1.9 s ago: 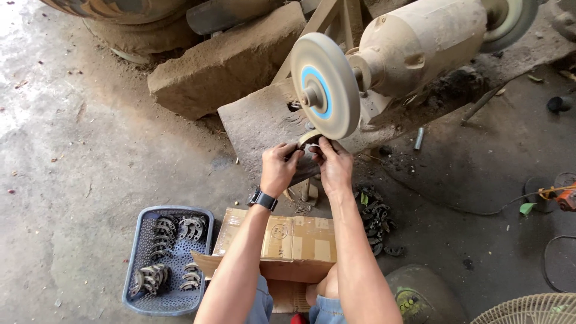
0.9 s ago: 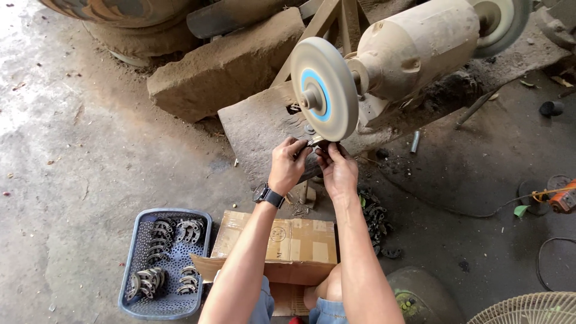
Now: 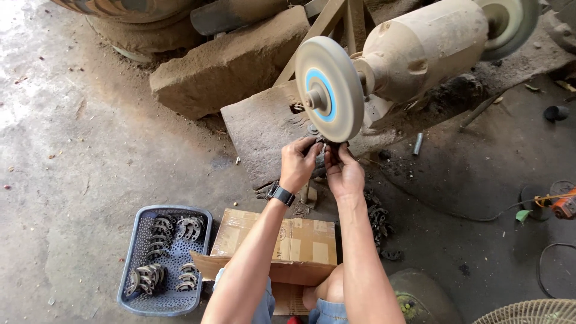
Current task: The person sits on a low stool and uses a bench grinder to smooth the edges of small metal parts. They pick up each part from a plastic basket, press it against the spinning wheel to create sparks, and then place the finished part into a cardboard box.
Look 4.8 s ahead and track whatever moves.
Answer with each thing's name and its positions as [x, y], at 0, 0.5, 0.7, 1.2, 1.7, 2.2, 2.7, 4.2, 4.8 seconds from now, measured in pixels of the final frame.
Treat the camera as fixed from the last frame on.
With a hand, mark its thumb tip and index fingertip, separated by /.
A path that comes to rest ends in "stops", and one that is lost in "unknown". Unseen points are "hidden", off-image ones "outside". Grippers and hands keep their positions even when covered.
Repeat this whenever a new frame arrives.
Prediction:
curved metal clutch shoe: [329, 142] [332, 142] [337, 145] [336, 142] [323, 138] [316, 138] [328, 139] [152, 212] [162, 266]
left hand: [320, 144]/[317, 139] [322, 144]/[319, 137] [328, 148]/[324, 143] [321, 142]/[321, 138] [315, 149]/[314, 147] [303, 152]/[301, 143] [311, 144]/[318, 137] [172, 224]/[164, 215] [173, 274]/[168, 270]
right hand: [344, 144]/[339, 140] [347, 144]/[340, 141] [352, 146]/[343, 143] [346, 147]/[339, 146] [339, 139]/[335, 137] [327, 140]/[321, 137] [340, 144]/[335, 140] [198, 201]/[197, 196] [211, 203]/[211, 199]

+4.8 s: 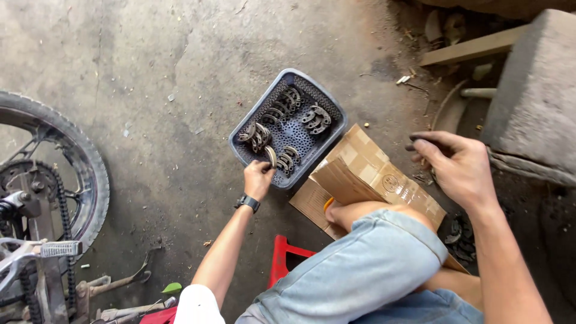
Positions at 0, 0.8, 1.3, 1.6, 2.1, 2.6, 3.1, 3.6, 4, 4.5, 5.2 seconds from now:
curved metal clutch shoe: [271, 157] [252, 133] [252, 163] stops
curved metal clutch shoe: hidden hidden hidden hidden hidden [481, 229] [544, 240] outside outside outside outside
left hand: [274, 170]/[269, 163] [250, 147]/[252, 143] [439, 150]/[443, 137] outside outside outside outside outside outside outside outside
right hand: [419, 144]/[414, 138] [415, 148]/[412, 142] [479, 180]/[473, 171] outside [527, 258]/[522, 256] [474, 230]/[478, 226] [541, 238]/[547, 239] outside outside outside outside

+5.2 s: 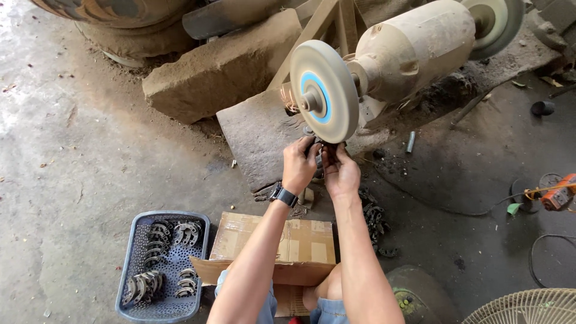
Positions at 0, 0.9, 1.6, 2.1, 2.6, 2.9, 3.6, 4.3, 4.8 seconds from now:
curved metal clutch shoe: [328, 144] [325, 145] [325, 148] [318, 145] [310, 145] [312, 144] [309, 142] stops
left hand: [317, 145]/[317, 138] [315, 147]/[314, 141] [314, 150]/[311, 143] [310, 153]/[306, 145] [303, 156]/[299, 148] [306, 156]/[303, 149] [302, 155]/[298, 147] stops
right hand: [342, 144]/[335, 139] [341, 146]/[335, 141] [339, 147]/[332, 143] [334, 145]/[330, 141] [325, 144]/[321, 138] [328, 144]/[324, 139] [326, 145]/[321, 140] [320, 147]/[315, 143] [321, 143]/[317, 139]

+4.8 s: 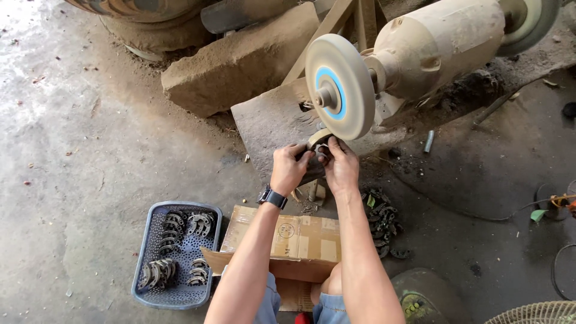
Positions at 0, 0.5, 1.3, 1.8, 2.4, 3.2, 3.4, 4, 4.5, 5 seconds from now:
curved metal clutch shoe: [319, 137] [320, 137] [319, 137] [325, 141] [337, 141] [343, 141] [337, 140] [339, 141] [345, 141] [326, 135]
left hand: [311, 153]/[308, 145] [309, 152]/[306, 144] [310, 152]/[307, 144] [312, 150]/[309, 140] [328, 143]/[325, 137] [334, 142]/[330, 136] [328, 142]/[325, 136] [327, 147]/[323, 138] [330, 140]/[330, 140] [320, 149]/[317, 147]
right hand: [333, 138]/[329, 134] [332, 141]/[327, 137] [333, 139]/[329, 136] [338, 146]/[334, 140] [353, 143]/[348, 138] [358, 141]/[351, 138] [353, 142]/[346, 139] [355, 144]/[348, 141] [354, 144]/[349, 143] [341, 135]/[336, 133]

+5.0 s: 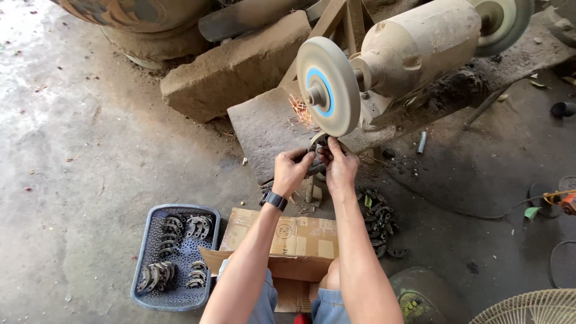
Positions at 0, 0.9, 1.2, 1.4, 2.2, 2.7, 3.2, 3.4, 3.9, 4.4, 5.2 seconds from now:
curved metal clutch shoe: [318, 140] [328, 143] [326, 140] [317, 139] [231, 189] [116, 270] [165, 274] [180, 264] [194, 257] [197, 254] hidden
left hand: [312, 152]/[309, 151] [312, 146]/[315, 140] [312, 147]/[313, 140] [306, 150]/[306, 143] [233, 214]/[233, 198] [128, 281]/[120, 273] [170, 286]/[165, 280] [183, 274]/[180, 268] [192, 266]/[192, 264] [208, 254]/[190, 248] [163, 236]/[155, 229]
right hand: [332, 139]/[328, 138] [340, 146]/[336, 143] [339, 144]/[335, 140] [333, 142]/[330, 138] [237, 179]/[234, 180] [115, 271]/[113, 264] [121, 267]/[120, 259] [120, 268]/[119, 259] [122, 272]/[122, 260] [127, 273]/[127, 260] [151, 237]/[153, 230]

